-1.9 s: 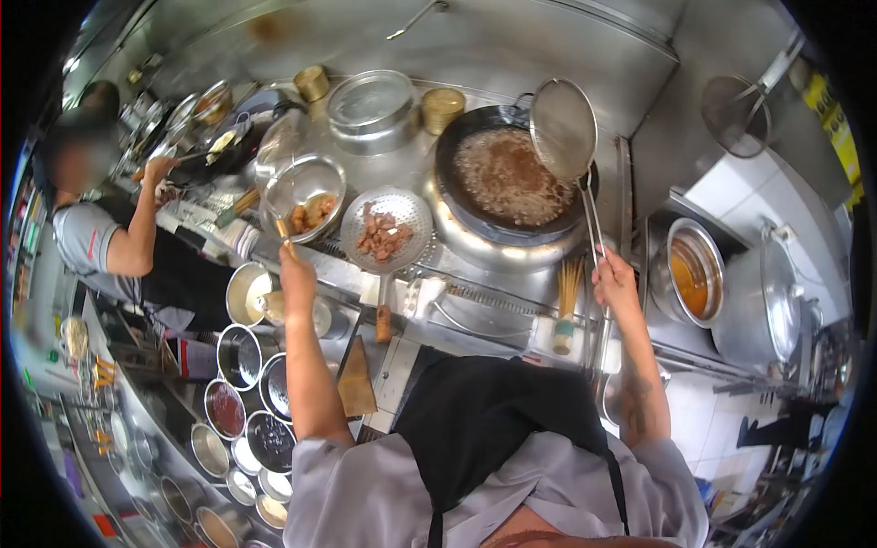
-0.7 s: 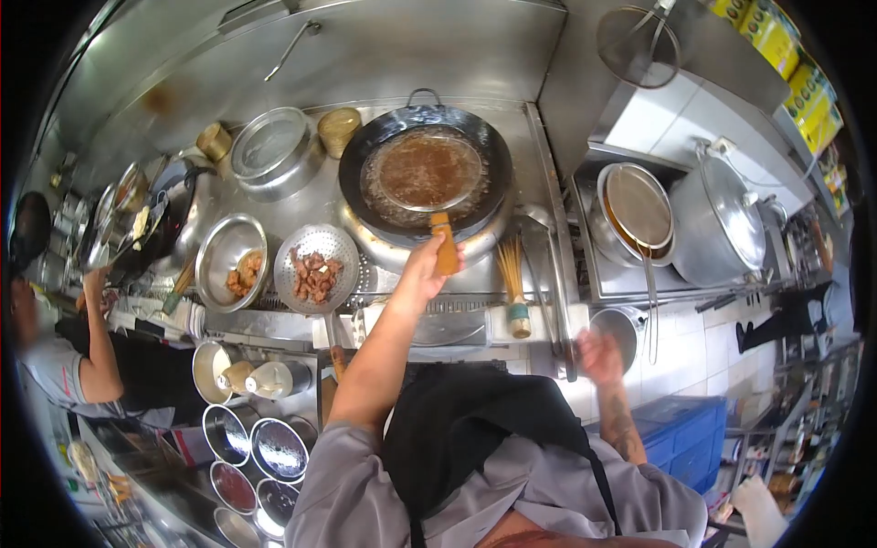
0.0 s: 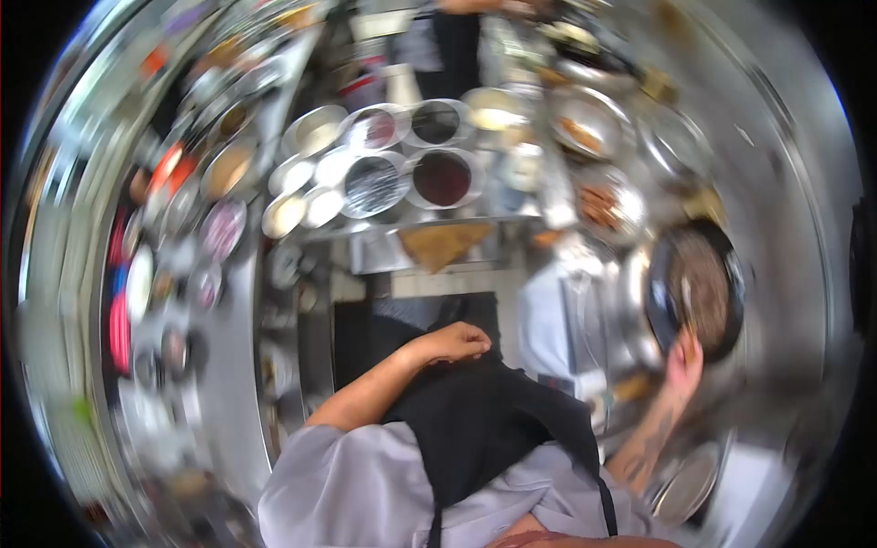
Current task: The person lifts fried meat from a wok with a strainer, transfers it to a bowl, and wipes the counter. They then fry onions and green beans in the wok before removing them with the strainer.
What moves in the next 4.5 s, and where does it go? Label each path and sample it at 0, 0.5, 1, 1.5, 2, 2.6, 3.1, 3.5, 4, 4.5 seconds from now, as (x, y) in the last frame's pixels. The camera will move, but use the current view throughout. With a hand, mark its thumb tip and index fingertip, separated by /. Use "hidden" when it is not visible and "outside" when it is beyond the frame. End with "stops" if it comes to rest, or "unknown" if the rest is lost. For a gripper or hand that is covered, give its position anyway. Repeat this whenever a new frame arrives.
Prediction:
wire spider strainer with wooden handle: (699, 288) (704, 296) (696, 291) (728, 298) (723, 306) (702, 294) stops
small steel bowl: hidden (193, 295) (216, 292) (624, 222) (755, 274) (611, 223) (309, 303) (258, 330) (214, 371) (180, 411)
small portion of red onion rings: hidden (197, 295) (222, 291) (602, 204) (724, 302) (707, 286) stops
left hand: (487, 347)/(488, 348) (214, 320)/(214, 324) (219, 316)/(221, 315) (584, 220)/(577, 224) (733, 265)/(733, 261) (565, 234)/(563, 238) (307, 332)/(307, 336) (262, 354)/(264, 357) (228, 385)/(231, 379) (201, 371)/(205, 368)
right hand: (694, 339)/(687, 329) (689, 340)/(690, 334) (680, 363)/(679, 351) (697, 391)/(693, 375) (699, 388)/(695, 374) (657, 371)/(630, 358) unknown

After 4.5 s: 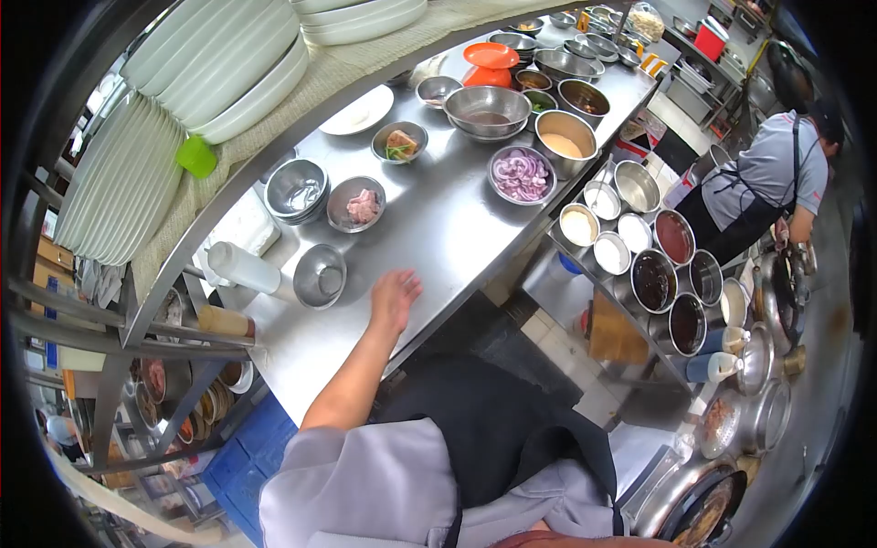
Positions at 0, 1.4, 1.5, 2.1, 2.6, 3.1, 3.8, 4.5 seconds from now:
small steel bowl with green beans: (399, 142) (409, 170) (413, 178) hidden hidden hidden hidden hidden
left hand: (397, 270)/(399, 269) (413, 176)/(408, 166) (411, 187)/(404, 180) (632, 407)/(630, 402) (690, 542)/(678, 543) (686, 544)/(685, 543) (696, 539)/(696, 539) (695, 541)/(693, 540)

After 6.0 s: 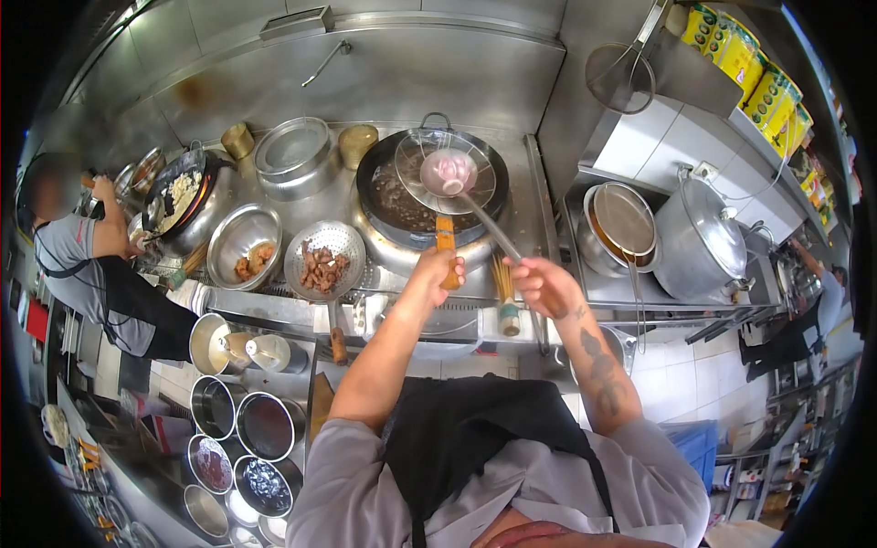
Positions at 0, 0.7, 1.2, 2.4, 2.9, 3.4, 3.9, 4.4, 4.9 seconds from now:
wire spider strainer with wooden handle: (444, 170) (432, 184) stops
small portion of red onion rings: (448, 173) (442, 142) (245, 449) outside outside outside hidden hidden hidden
long steel ladle: (448, 173) (437, 123) (229, 441) hidden hidden (165, 529) (425, 194) (427, 137) (380, 123)
left hand: (454, 253)/(453, 250) (463, 251)/(476, 256) (444, 465)/(440, 456) outside outside outside (402, 440)/(394, 431) (403, 343)/(406, 335) (341, 326)/(344, 329)
right hand: (524, 262)/(513, 263) (575, 263)/(544, 257) (473, 423)/(442, 432) outside outside outside/(350, 546) (550, 338)/(530, 321) (507, 276)/(499, 258) (455, 255)/(452, 240)

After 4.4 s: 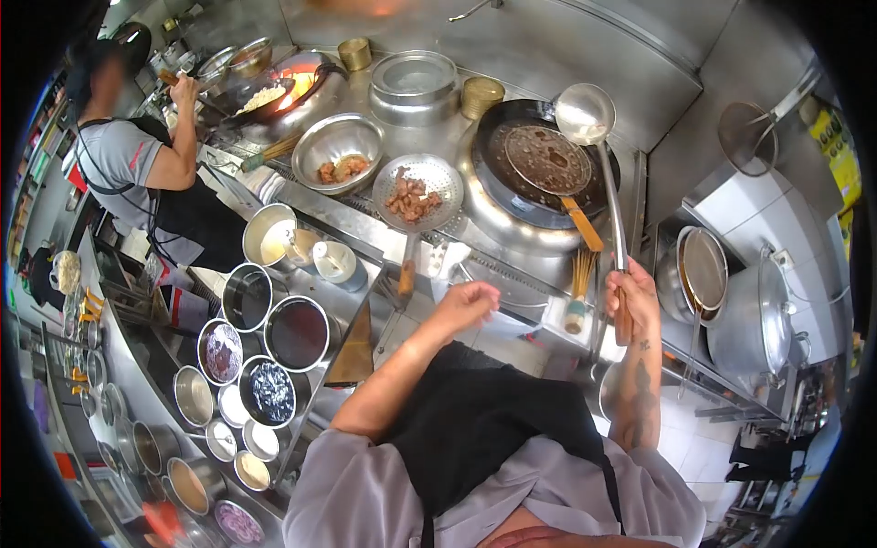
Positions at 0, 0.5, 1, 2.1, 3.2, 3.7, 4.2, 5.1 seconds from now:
long steel ladle: (584, 114) (554, 87) (606, 93) (316, 164) (322, 145) (319, 154) (327, 152) (546, 132)
golden fried meat pieces: (343, 169) (343, 169) (343, 169) (343, 169) (338, 168) (325, 170) (336, 162) (548, 140)
left hand: (489, 300)/(492, 293) (419, 261)/(419, 266) (427, 265)/(426, 266) (286, 179)/(285, 182) (299, 149)/(296, 145) (302, 156)/(298, 152) (300, 161)/(298, 158) (371, 150)/(368, 140)
right hand: (614, 274)/(611, 254) (575, 235)/(575, 219) (628, 249)/(628, 239) (394, 172)/(389, 160) (402, 161)/(404, 157) (371, 177)/(369, 183) (387, 184)/(375, 190) (598, 206)/(594, 206)

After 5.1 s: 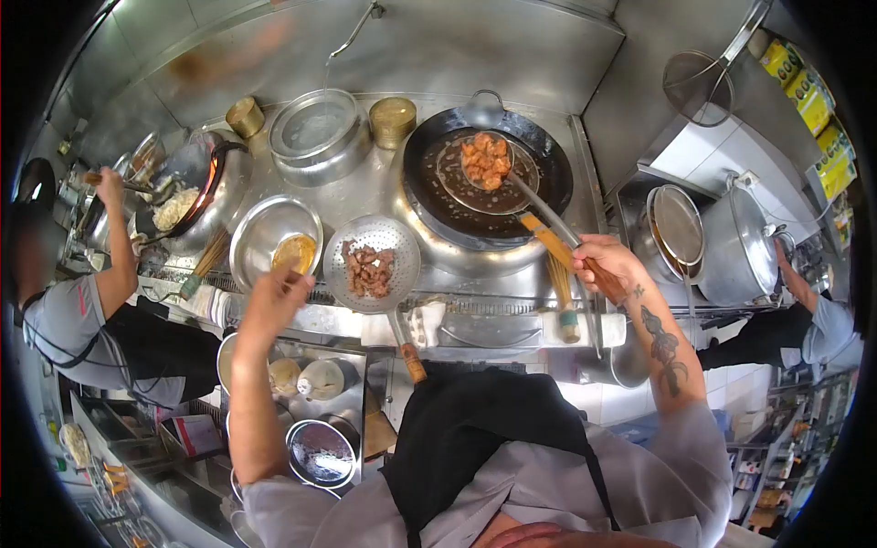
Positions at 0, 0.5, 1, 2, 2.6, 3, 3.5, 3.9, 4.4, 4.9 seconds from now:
wire spider strainer with wooden handle: (486, 174) (486, 174) (486, 174) (503, 157) (492, 200) stops
perforated steel scoop with wooden handle: (371, 263) (371, 263) (371, 263) (371, 263) (371, 263) (369, 262) (340, 405) outside outside outside
long steel ladle: (485, 159) (556, 125) (575, 204) stops
golden fried meat pieces: (485, 159) (481, 179) (481, 179) (481, 179) hidden hidden hidden hidden hidden hidden
dark brown fried meat pieces: (367, 269) (367, 269) (367, 269) (367, 269) (367, 269) (369, 273) (353, 445) outside hidden outside
left hand: (308, 281)/(298, 263) (436, 431)/(436, 437) (448, 443)/(444, 448) (409, 427)/(407, 421) (402, 370)/(409, 368) (419, 343)/(418, 348) (487, 533)/(475, 530) outside outside outside
right hand: (578, 252)/(573, 252) (620, 271)/(623, 247) (610, 310)/(614, 302) (575, 252)/(569, 237) (578, 298)/(577, 271) (609, 293)/(619, 265) (564, 308)/(565, 277) (487, 404)/(479, 386) (469, 529)/(455, 534) (470, 545)/outside

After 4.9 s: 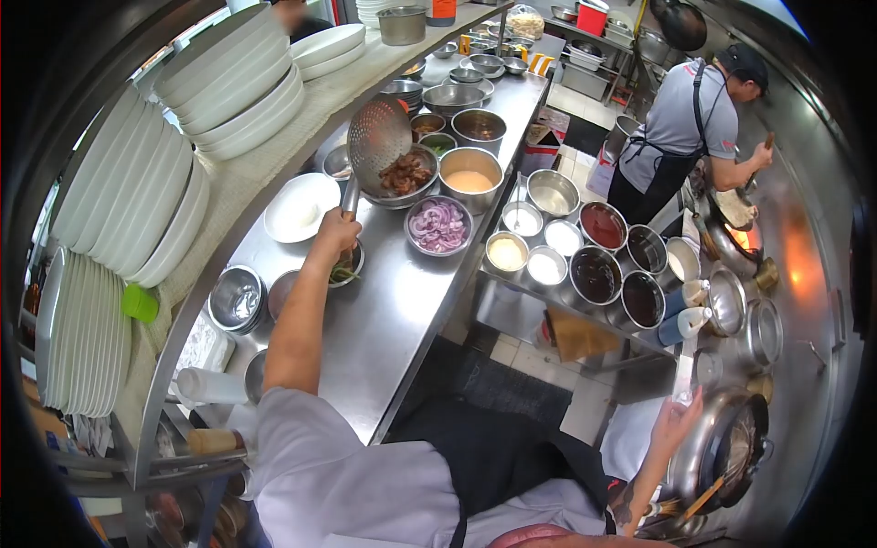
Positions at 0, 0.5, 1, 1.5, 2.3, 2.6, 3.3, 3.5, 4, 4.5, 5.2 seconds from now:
perforated steel scoop with wooden handle: (380, 144) (391, 154) (551, 151) (744, 333) (715, 369) stops
long steel tongs: (691, 529) (691, 529) (691, 529) (691, 529) (691, 529) (725, 537) (694, 338) (581, 300) (419, 292) (487, 322) (757, 464)
small steel bowl of raw meat: (281, 293) (281, 293) (281, 293) (281, 293) (281, 293) (281, 293) (281, 293) (281, 293) (297, 300) (400, 308) (731, 405)
left hand: (357, 226)/(355, 223) (364, 240)/(357, 226) (495, 283)/(492, 267) (723, 376)/(724, 378) (674, 370)/(670, 375) (601, 386)/(597, 389) (385, 340)/(383, 335) (340, 311)/(340, 310) (303, 320)/(304, 321) (382, 336)/(384, 335) (716, 405)/(712, 405)
right hand: (673, 401)/(702, 385) (693, 404)/(721, 390) (707, 442)/(733, 433) (703, 515)/(723, 517) (652, 532)/(648, 535) (700, 537)/(699, 540) (676, 400)/(685, 383) (608, 377)/(616, 353) (485, 335)/(480, 306) (569, 357)/(559, 322) (751, 517)/(764, 494)

